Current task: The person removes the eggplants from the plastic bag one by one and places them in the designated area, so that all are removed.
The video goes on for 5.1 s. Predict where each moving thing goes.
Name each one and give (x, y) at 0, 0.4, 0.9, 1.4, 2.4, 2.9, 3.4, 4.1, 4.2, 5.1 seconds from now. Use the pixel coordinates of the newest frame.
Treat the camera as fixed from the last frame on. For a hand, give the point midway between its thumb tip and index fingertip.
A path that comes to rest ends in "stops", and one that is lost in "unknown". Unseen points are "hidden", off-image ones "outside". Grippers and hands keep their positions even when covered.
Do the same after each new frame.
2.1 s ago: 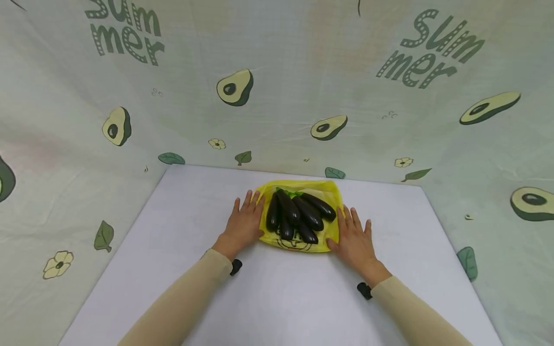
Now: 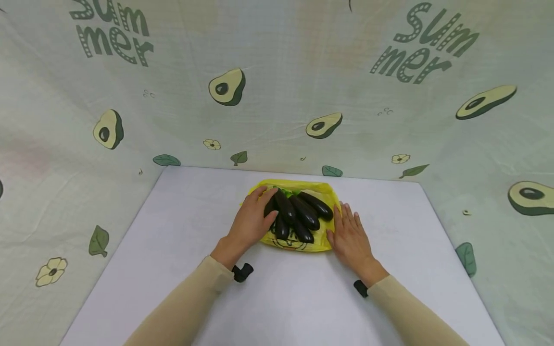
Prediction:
dark purple eggplant: (285, 206) (285, 206) (286, 207) (287, 206) (285, 209) (282, 208) (281, 207) (252, 199) (247, 198) (234, 206)
left hand: (278, 202) (284, 196) (277, 192) (286, 190) (286, 199) (284, 200) (281, 196) (251, 187) (245, 186) (233, 193)

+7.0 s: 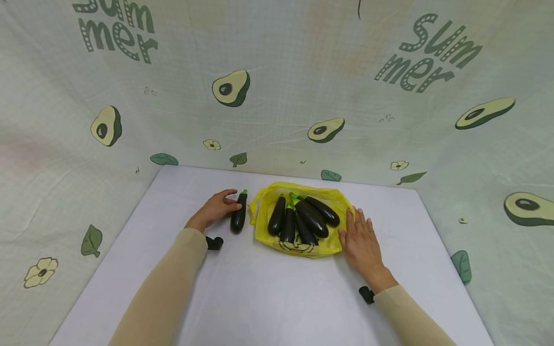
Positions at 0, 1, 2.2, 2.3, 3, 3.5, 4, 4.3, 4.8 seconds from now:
left hand: (238, 199) (235, 200) (236, 200) (235, 196) (289, 203) (303, 201) (306, 200) (309, 202) (311, 202)

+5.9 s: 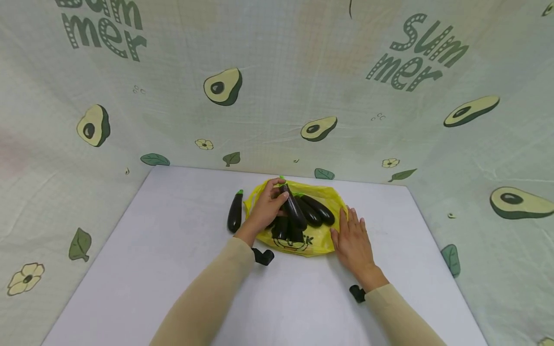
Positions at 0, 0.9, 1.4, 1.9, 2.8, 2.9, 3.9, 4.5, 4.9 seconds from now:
dark purple eggplant: (293, 207) (276, 201) (264, 200) (231, 192) (218, 203) (218, 205) (222, 210) stops
left hand: (289, 188) (273, 191) (260, 187) (228, 182) (216, 193) (217, 194) (221, 200) stops

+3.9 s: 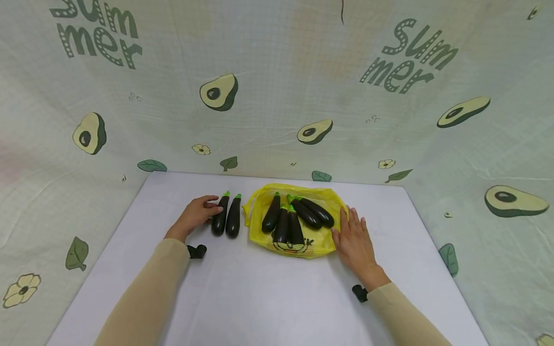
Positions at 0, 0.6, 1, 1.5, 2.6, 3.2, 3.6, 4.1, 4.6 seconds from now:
left hand: (219, 204) (218, 204) (218, 206) (218, 203) (257, 195) (284, 204) (282, 204) stops

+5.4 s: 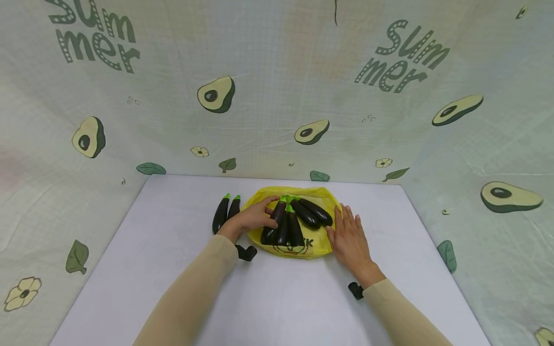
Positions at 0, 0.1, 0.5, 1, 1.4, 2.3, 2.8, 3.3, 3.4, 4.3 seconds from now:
dark purple eggplant: (274, 221) (274, 222) (275, 221) (272, 214) (264, 209) (235, 206) (213, 207) (200, 210) (201, 211) (205, 214)
left hand: (280, 213) (280, 213) (280, 210) (274, 201) (265, 196) (234, 193) (211, 193) (199, 196) (200, 197) (204, 201)

